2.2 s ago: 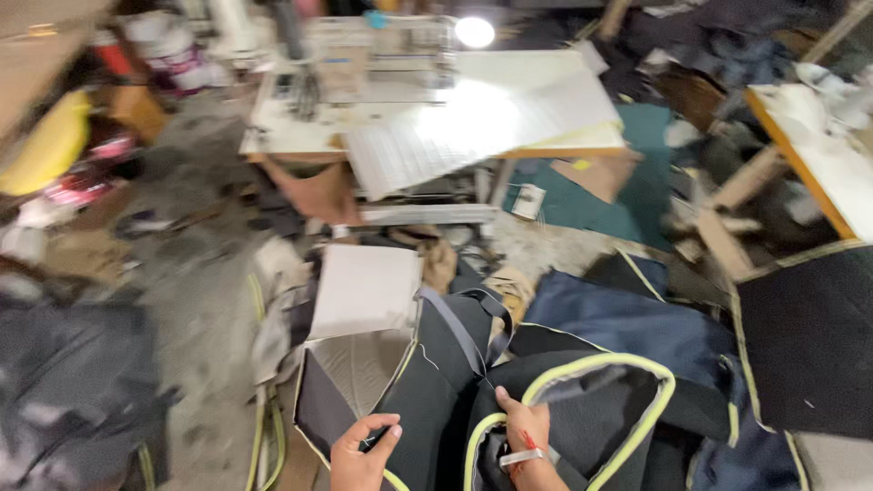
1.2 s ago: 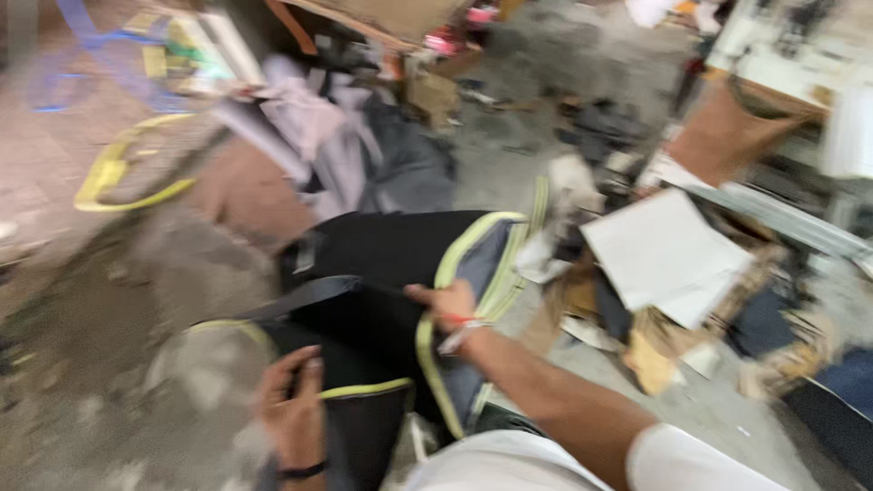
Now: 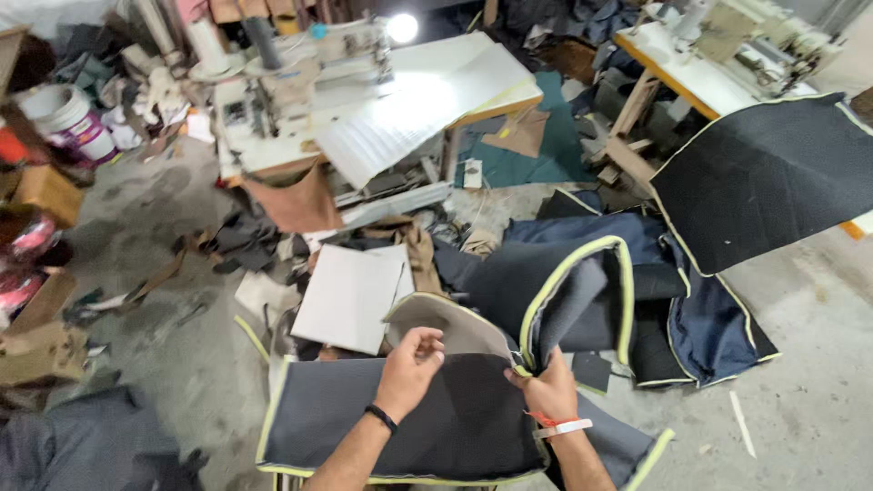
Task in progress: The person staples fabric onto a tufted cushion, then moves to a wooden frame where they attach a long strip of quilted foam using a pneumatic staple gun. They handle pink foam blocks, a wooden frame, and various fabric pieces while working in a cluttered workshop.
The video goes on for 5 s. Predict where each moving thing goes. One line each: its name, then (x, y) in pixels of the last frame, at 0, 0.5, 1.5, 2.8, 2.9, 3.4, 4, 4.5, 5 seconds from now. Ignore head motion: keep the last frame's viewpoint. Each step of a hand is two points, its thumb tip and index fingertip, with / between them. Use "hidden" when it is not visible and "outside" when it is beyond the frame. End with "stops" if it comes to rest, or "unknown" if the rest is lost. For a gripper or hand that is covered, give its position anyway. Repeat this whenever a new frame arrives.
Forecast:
black and grey fabric cover with yellow foam edging: (491, 361) (601, 277) (584, 195) (275, 428) (220, 479) outside outside hidden hidden
long grey quilted foam strip: (416, 112) (416, 112) (408, 207) outside outside outside hidden hidden hidden
left hand: (441, 352)/(438, 330) (457, 232)/(443, 216) (392, 193)/(392, 182) outside outside outside unknown
right hand: (508, 369)/(527, 341) (602, 260)/(628, 244) (589, 186)/(608, 187) (255, 408)/(234, 388) (204, 456)/(184, 436) outside outside unknown

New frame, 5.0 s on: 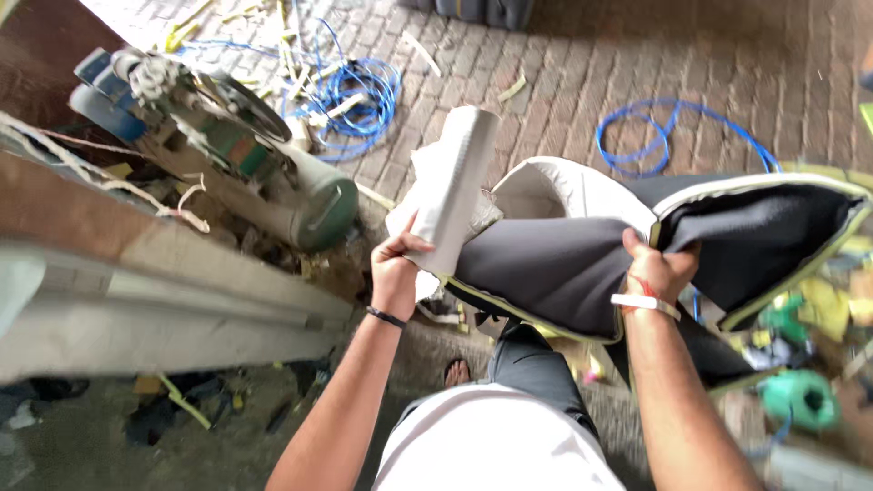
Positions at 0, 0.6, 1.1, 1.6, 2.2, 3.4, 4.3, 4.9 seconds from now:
black and grey fabric cover with yellow foam edging: (634, 259) outside outside outside outside outside outside outside
long grey quilted foam strip: (447, 191) outside outside outside outside outside outside outside
left hand: (421, 260)/(425, 249) (405, 30)/outside outside outside outside outside outside outside
right hand: (625, 228)/(673, 210) outside outside outside outside outside outside outside

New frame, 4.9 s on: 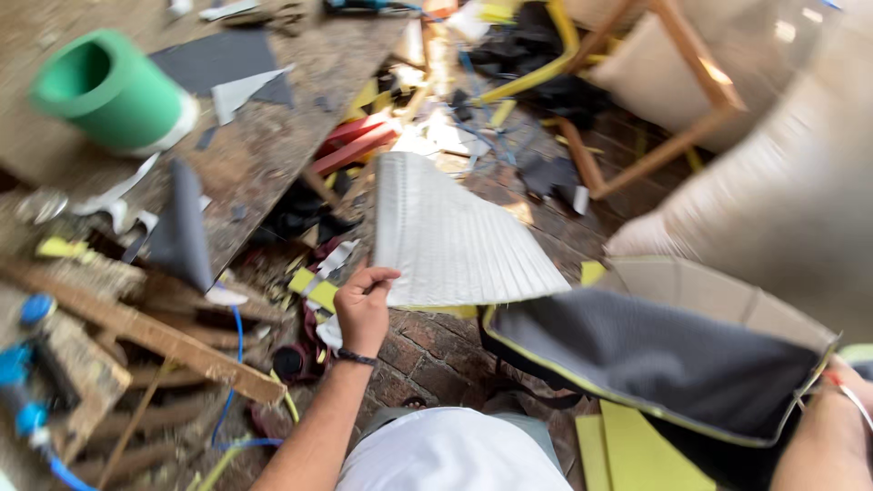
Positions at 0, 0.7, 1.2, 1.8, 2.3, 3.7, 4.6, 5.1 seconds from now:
long grey quilted foam strip: (443, 243) (241, 122) (246, 61) (284, 126) (209, 122) stops
blue pneumatic staple gun: (362, 5) (362, 5) (362, 5) (318, 27) outside (180, 65) outside outside
strip of metal staples: hidden hidden hidden hidden hidden hidden (106, 10) outside
left hand: (382, 282)/(389, 276) (215, 166)/(210, 165) (238, 101)/(207, 82) (288, 164)/(254, 197) (171, 144)/(119, 135) (114, 152)/(124, 158) (110, 12)/(114, 15) outside
right hand: (818, 351)/(866, 357) (315, 247)/(312, 170) (276, 59)/(269, 75) (331, 70)/(337, 42) (227, 1)/(223, 15) (213, 76)/(215, 78) outside outside

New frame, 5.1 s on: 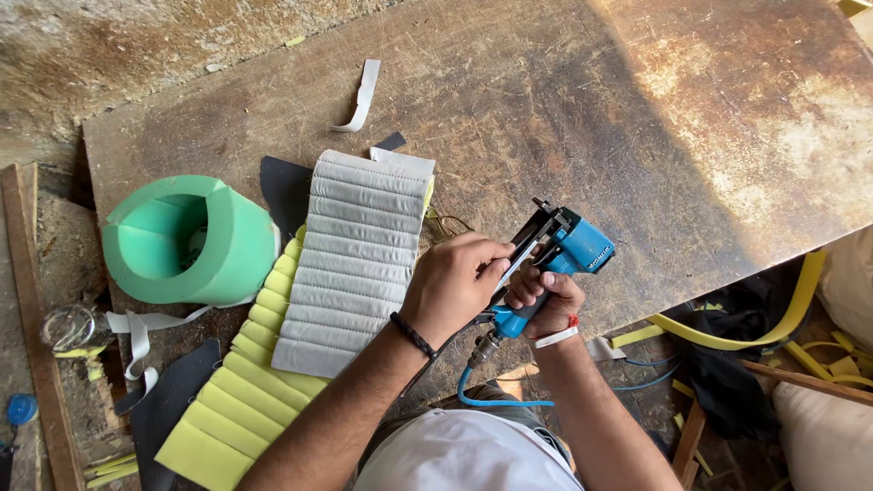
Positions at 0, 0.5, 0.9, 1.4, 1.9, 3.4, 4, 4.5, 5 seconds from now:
long grey quilted foam strip: (334, 293) (334, 293) (334, 293) (354, 320) outside outside outside outside outside
blue pneumatic staple gun: (550, 262) (489, 259) (429, 278) (450, 306) (283, 464) outside outside outside outside
left hand: (503, 260)/(506, 250) (423, 269)/(443, 277) (381, 291)/(392, 308) (325, 349)/(295, 339) outside unknown
right hand: (548, 278)/(534, 254) (494, 261)/(479, 245) (426, 300)/(406, 278) (443, 330)/(438, 307) (303, 468)/(294, 458) outside outside outside outside

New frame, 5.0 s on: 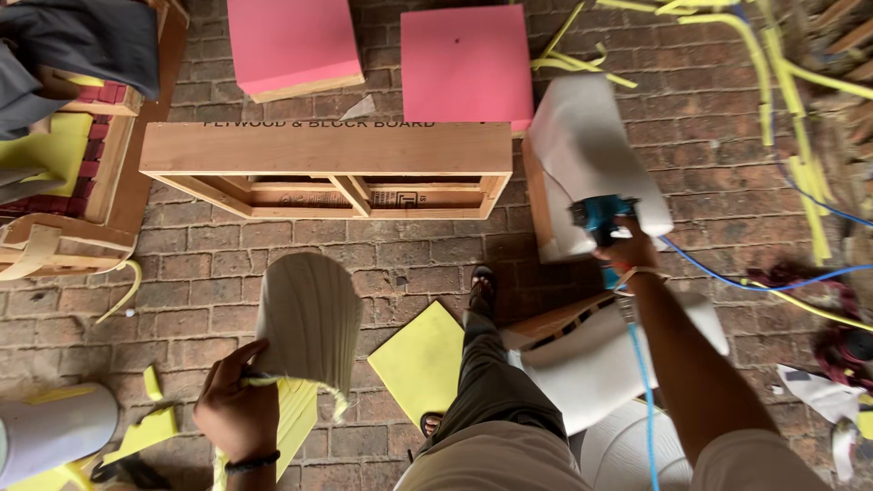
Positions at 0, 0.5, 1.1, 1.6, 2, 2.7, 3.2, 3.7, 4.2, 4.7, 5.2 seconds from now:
long grey quilted foam strip: (307, 334) (346, 223) (308, 168) (396, 66) (416, 158) (346, 129) (337, 177) (335, 195) (334, 177) stops
blue pneumatic staple gun: (607, 229) (625, 204) (615, 202) stops
left hand: (249, 355)/(256, 343) (282, 269)/(290, 242) (224, 136)/(233, 125) (71, 136)/(82, 137) (267, 178)/(296, 196) (185, 130)/(200, 119) (148, 206)/(136, 178) (155, 235)/(128, 214) (358, 208)/(352, 179) (352, 197)/(340, 173) (325, 197)/(318, 172)
right hand: (591, 248)/(615, 211) (604, 226)/(626, 200) (326, 256)/(331, 239) (427, 102)/(465, 85) (448, 166)/(474, 158) (452, 173)/(473, 161) (436, 210)/(445, 211) (492, 208)/(499, 211) (519, 185)/(543, 168) (507, 186)/(521, 165) (529, 178)/(547, 189)

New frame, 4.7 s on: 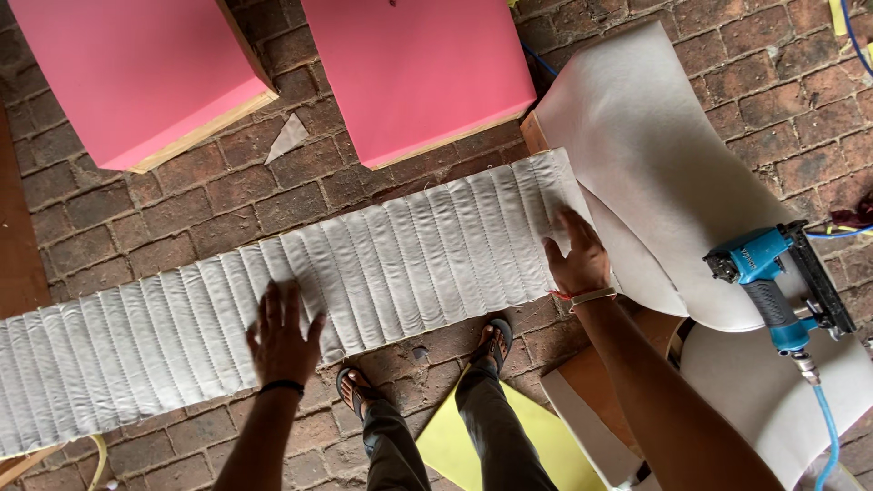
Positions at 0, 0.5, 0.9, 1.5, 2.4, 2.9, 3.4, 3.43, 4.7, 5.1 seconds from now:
long grey quilted foam strip: (286, 300) (294, 298) (314, 295) (292, 294) (221, 282) (225, 274) (231, 297) (235, 301) (343, 295) (361, 285)
left hand: (324, 313)/(293, 280) (286, 323)/(261, 289) (398, 233)/(366, 197) (359, 245)/(331, 209) (102, 331)/(74, 322) (47, 334)/(42, 329) (35, 352)/(30, 369) (40, 354)/(30, 373) (542, 259)/(539, 238) (547, 254)/(555, 226)
right hand: (543, 235)/(556, 201) (567, 210)/(591, 209) (550, 218)/(549, 202) (539, 213)/(579, 172) (234, 315)/(210, 273) (282, 306)/(265, 264) (275, 326)/(260, 281) (275, 328)/(259, 284) (563, 256)/(556, 256) (550, 275)/(570, 275)

